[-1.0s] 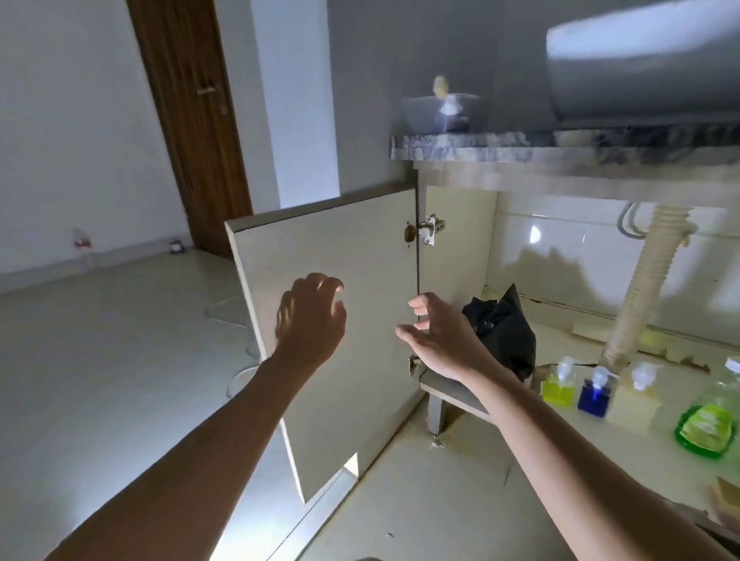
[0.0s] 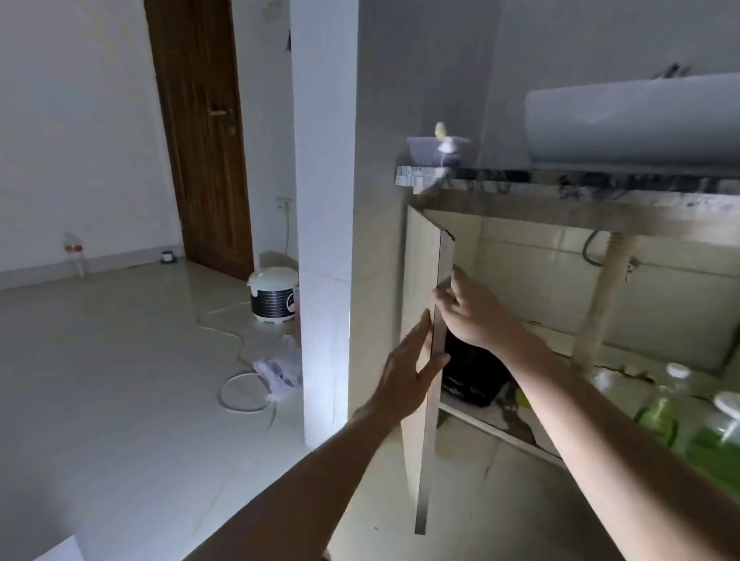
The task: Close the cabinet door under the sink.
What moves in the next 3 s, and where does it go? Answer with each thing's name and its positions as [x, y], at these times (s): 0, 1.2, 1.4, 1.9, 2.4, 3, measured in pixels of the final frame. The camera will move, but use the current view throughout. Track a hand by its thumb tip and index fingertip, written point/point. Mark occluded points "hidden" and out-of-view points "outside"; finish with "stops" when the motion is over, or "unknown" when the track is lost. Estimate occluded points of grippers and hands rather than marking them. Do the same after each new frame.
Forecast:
light wood-grain cabinet door: [424, 359] [480, 292] [475, 288] [472, 289] [485, 304] [485, 304]
left hand: [445, 349]/[426, 306] [557, 323]/[544, 274] [551, 326]/[544, 276] [587, 318]/[568, 267] outside outside
right hand: [442, 283]/[443, 281] [592, 262]/[584, 253] [596, 269]/[587, 278] [642, 268]/[659, 249] outside outside

